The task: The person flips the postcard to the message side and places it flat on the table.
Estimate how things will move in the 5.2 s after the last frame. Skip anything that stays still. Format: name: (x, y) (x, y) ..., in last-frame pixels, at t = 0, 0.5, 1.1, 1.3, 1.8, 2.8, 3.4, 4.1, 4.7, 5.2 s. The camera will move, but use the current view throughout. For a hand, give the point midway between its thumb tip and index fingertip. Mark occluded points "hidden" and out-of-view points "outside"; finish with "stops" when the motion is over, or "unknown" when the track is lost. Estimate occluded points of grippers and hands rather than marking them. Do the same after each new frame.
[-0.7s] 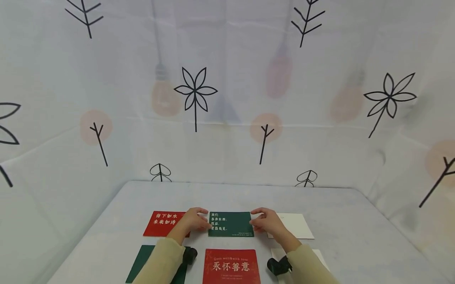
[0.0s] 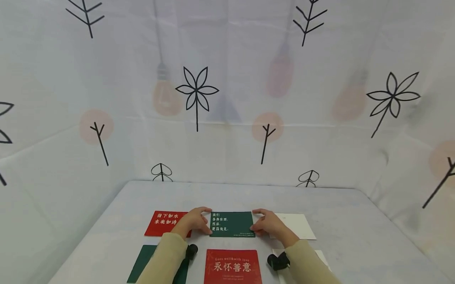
green postcard with small white text and a white back: (232, 224) (232, 223) (232, 222) (232, 222) (231, 218) (231, 212) (231, 211) (231, 216) (231, 218) (230, 219)
left hand: (217, 223) (217, 223) (218, 219) (217, 219) (218, 219) (215, 213) (215, 212) (216, 214) (215, 214) (216, 218)
right hand: (258, 221) (258, 221) (258, 220) (259, 221) (260, 219) (261, 213) (261, 212) (258, 215) (259, 216) (258, 219)

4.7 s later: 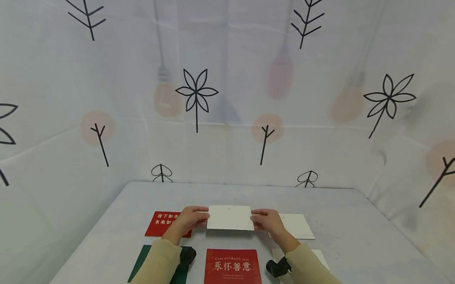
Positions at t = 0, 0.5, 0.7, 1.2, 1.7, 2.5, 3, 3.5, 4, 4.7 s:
left hand: (215, 214) (215, 218) (215, 219) (215, 221) (215, 222) (214, 220) (215, 224) (215, 227) (215, 233) (215, 250)
right hand: (258, 216) (257, 219) (257, 221) (257, 224) (257, 225) (256, 223) (254, 225) (252, 231) (252, 237) (257, 250)

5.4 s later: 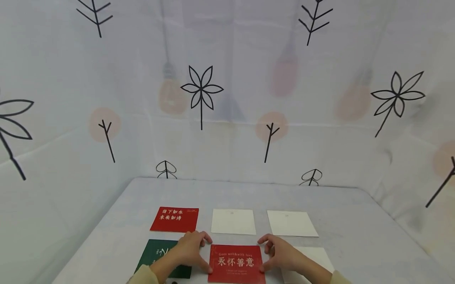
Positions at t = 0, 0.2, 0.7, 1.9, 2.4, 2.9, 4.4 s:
red postcard with one line of large characters and a white back: (236, 263) (236, 263) (236, 262) (234, 247) (234, 244) (234, 242) (234, 247)
left hand: (218, 258) (217, 258) (217, 256) (217, 243) stops
right hand: (266, 258) (266, 260) (266, 256) (265, 247) stops

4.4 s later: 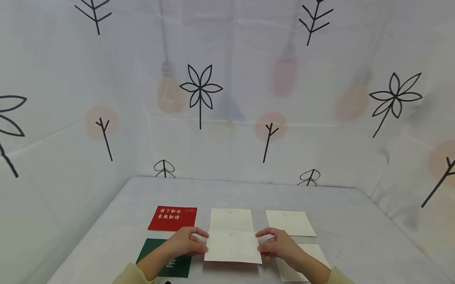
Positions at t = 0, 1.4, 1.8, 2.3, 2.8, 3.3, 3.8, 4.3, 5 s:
red postcard with one line of large characters and a white back: (232, 247) (230, 257) stops
left hand: (215, 245) (214, 251) (215, 252) (214, 250) (207, 240) (198, 235) (191, 230) (184, 227) (175, 222)
right hand: (263, 245) (259, 254) (259, 254) (260, 252) (253, 243) (244, 237) (237, 233) (228, 231) (220, 227)

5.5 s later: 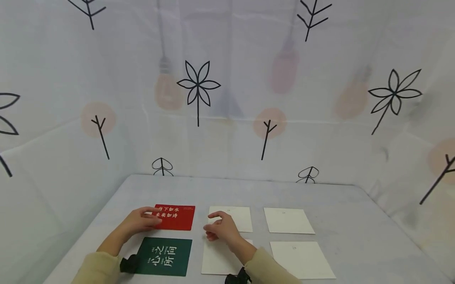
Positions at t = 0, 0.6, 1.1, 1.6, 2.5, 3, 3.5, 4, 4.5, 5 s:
red postcard with two lines of characters and a white back: (172, 217) (172, 217) (172, 217) (171, 216) (173, 214) (171, 213) (171, 209) stops
left hand: (165, 217) (157, 215) (155, 215) (156, 216) (156, 218) (156, 217) (154, 212) (154, 208) stops
right hand: (212, 223) (205, 218) (201, 214) (199, 214) (200, 212) (199, 211) (201, 206) stops

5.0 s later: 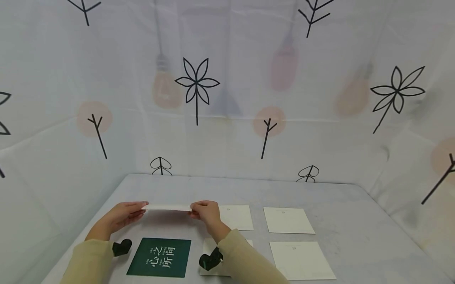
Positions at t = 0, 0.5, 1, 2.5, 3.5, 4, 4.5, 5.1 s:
red postcard with two lines of characters and a white back: (168, 207) (168, 209) (169, 211) (170, 216) stops
left hand: (152, 206) (152, 207) (153, 207) (155, 214) (154, 214) (152, 216) (151, 220) (147, 234)
right hand: (197, 207) (197, 208) (197, 210) (197, 217) (197, 215) (192, 219) (189, 225) (186, 238)

